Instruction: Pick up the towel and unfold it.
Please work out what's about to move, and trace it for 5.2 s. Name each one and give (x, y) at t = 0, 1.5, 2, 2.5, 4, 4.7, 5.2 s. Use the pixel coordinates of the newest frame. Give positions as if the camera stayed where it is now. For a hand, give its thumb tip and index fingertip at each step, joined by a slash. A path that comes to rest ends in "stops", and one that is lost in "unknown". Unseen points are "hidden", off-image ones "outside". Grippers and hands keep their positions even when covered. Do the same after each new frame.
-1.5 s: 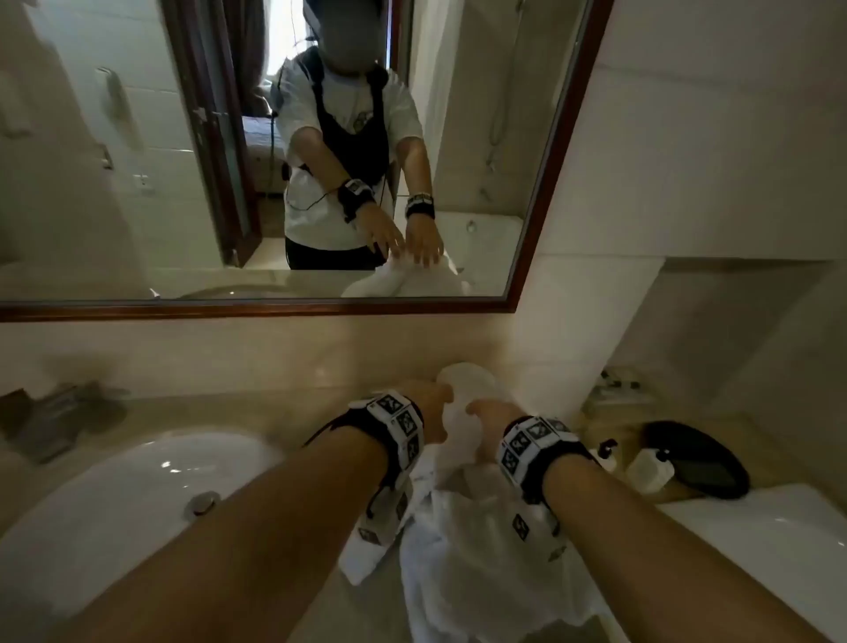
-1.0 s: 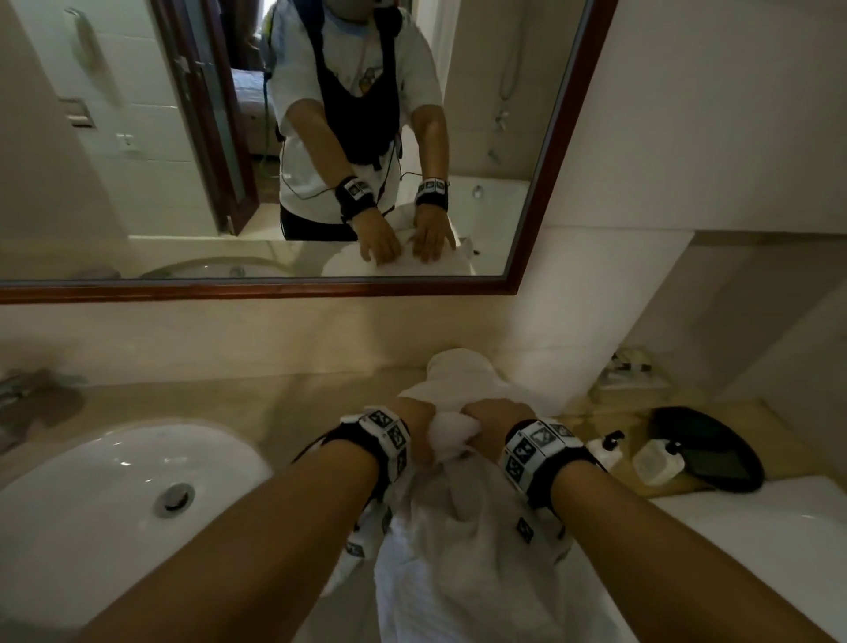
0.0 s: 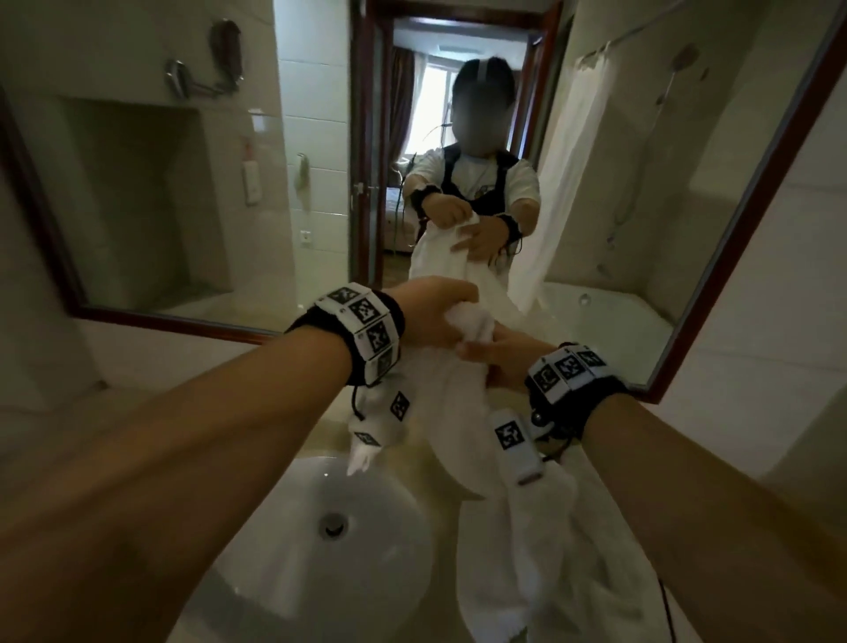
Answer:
white textured towel: (457, 404) (83, 503) outside outside outside outside outside
left hand: (463, 334)/(471, 311) (109, 343)/(129, 352) unknown
right hand: (443, 355)/(446, 331) (207, 330)/(193, 342) (52, 336)/(94, 305) outside (50, 349)/(38, 343) (64, 127)/(94, 125) (54, 165)/(47, 161)

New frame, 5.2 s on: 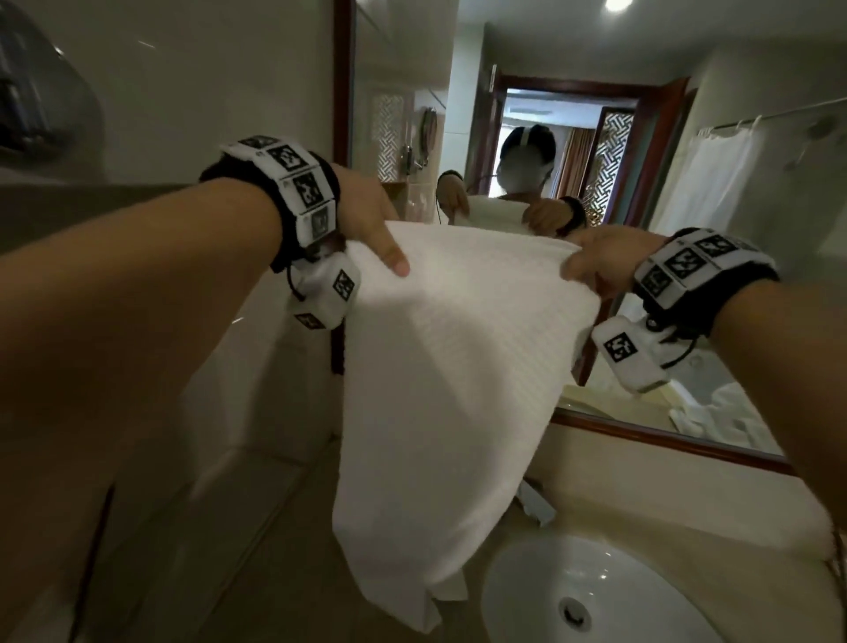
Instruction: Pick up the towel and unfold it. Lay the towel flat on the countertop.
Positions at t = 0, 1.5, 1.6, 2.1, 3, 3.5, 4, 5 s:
white textured towel: (443, 398) (401, 615) (401, 614) (406, 581) (403, 563) (390, 531) (396, 540) (392, 603)
left hand: (406, 276)/(390, 268) (335, 642)/(330, 632) (332, 633)/(334, 620) (383, 524)/(386, 496) (394, 474)/(381, 473) (362, 453)/(367, 452) (366, 426)/(357, 397) outside/(347, 634)
right hand: (562, 277)/(550, 272) outside/(473, 633) (457, 636)/(469, 619) (423, 528)/(428, 502) (426, 499)/(422, 481) (422, 482)/(431, 475) (438, 434)/(450, 412) outside/(422, 627)

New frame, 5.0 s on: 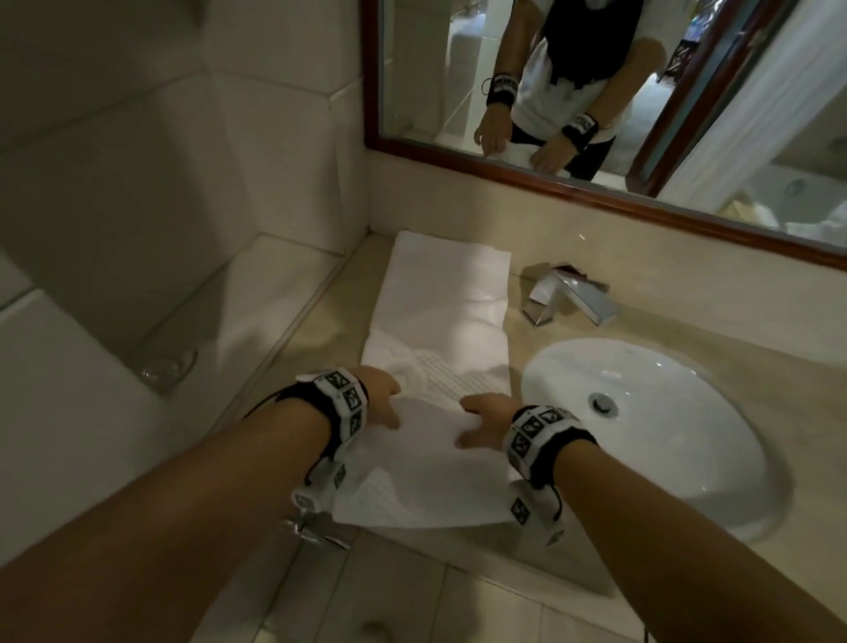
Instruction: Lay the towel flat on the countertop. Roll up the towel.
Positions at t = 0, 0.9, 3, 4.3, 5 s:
white textured towel: (437, 378) (446, 385) (444, 403) (447, 402) (444, 391)
left hand: (401, 421)/(393, 399) (423, 441)/(423, 433) (396, 502)/(396, 490) (402, 520)/(396, 508) (411, 457)/(394, 451)
right hand: (456, 438)/(465, 400) (485, 455)/(471, 442) (504, 507)/(504, 501) (475, 520)/(470, 487) (477, 469)/(483, 462)

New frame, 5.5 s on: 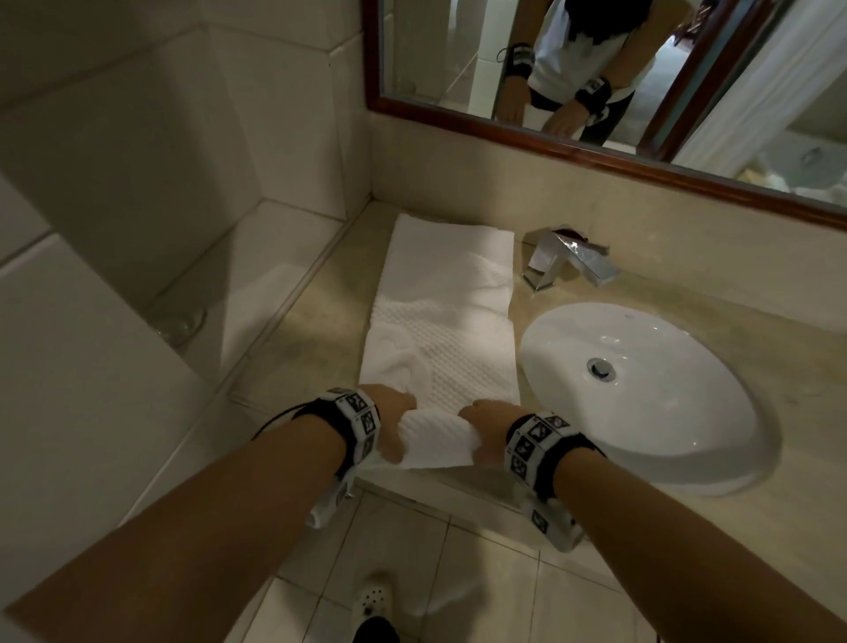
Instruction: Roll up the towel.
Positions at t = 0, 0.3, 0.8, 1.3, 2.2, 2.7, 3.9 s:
white textured towel: (442, 347) (442, 331) (439, 306) (425, 315) (434, 328) (441, 310) (458, 262)
left hand: (403, 459)/(412, 416) (414, 408)/(434, 370) (438, 405)/(429, 353) (418, 396)/(412, 361) (411, 427)/(446, 363) (446, 378)/(442, 332) (447, 307)/(450, 275)
right hand: (468, 458)/(461, 423) (470, 421)/(468, 386) (441, 414)/(430, 356) (445, 391)/(453, 365) (445, 378)/(459, 373) (435, 379)/(439, 350) (451, 318)/(451, 276)

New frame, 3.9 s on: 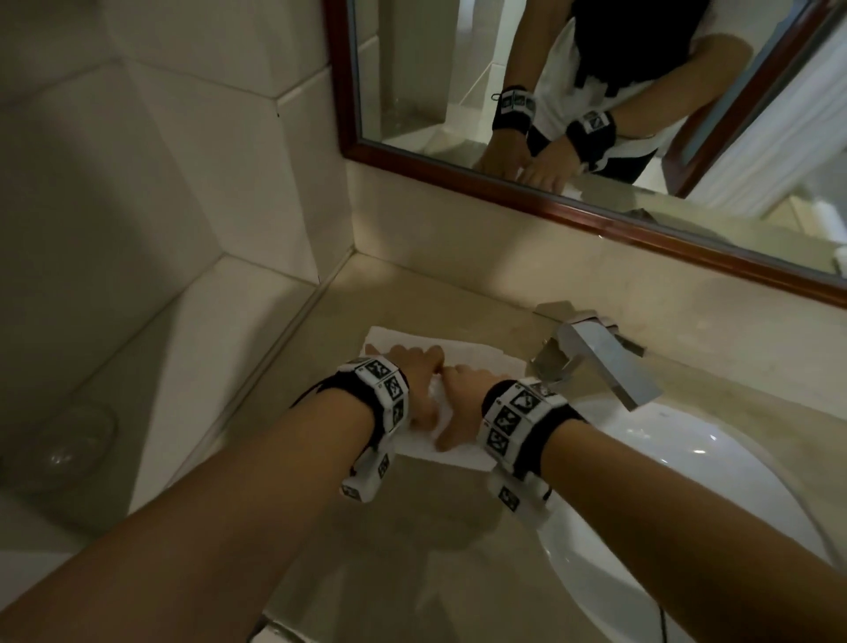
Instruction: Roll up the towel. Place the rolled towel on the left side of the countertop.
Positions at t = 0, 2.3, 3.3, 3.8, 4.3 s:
white textured towel: (442, 398) (356, 293) (370, 263) stops
left hand: (430, 430)/(438, 377) (370, 293)/(386, 276) outside outside outside
right hand: (435, 444)/(441, 373) (371, 311)/(390, 293) outside outside outside

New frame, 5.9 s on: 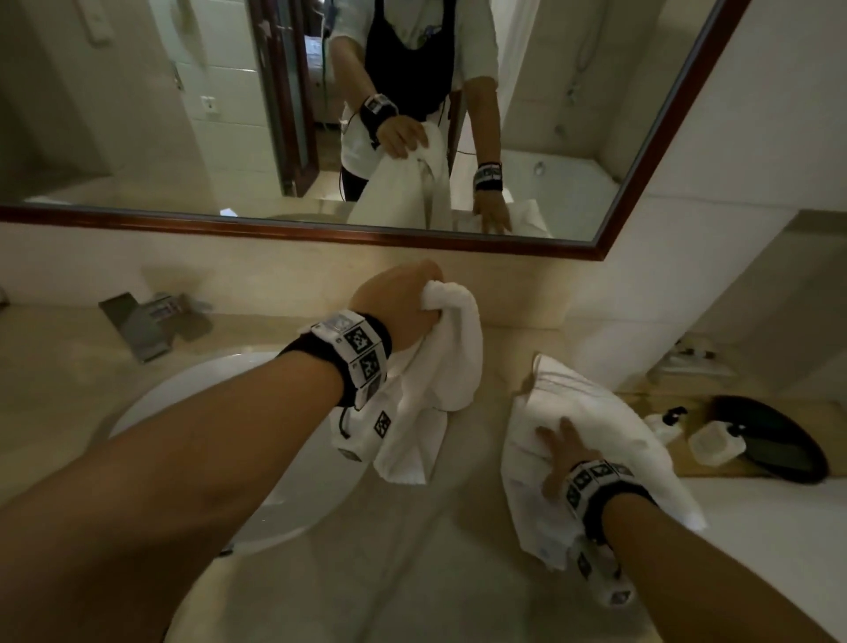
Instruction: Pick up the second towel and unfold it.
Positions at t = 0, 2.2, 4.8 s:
white textured towel: (434, 378) (406, 415) (430, 442)
crumpled white towel: (582, 451) (596, 503) (596, 503)
left hand: (440, 301)/(438, 290) (339, 323)/(333, 302) (335, 482)/(352, 425)
right hand: (531, 488)/(545, 418) (512, 284)/(531, 295) unknown

